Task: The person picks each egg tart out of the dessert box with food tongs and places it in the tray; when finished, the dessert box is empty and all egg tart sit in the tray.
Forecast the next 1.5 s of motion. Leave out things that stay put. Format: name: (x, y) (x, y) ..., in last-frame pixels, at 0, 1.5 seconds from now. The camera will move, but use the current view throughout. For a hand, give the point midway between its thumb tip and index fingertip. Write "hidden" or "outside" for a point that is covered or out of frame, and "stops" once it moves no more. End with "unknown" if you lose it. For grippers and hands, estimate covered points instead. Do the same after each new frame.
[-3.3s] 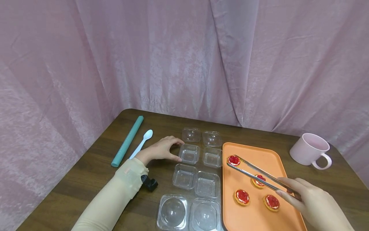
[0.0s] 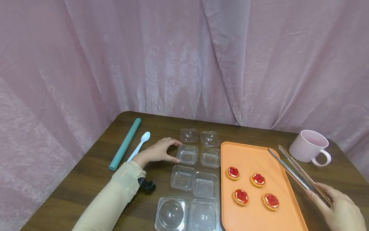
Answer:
metal food tongs: (302, 176) (316, 185)
right hand: (308, 186) (325, 197)

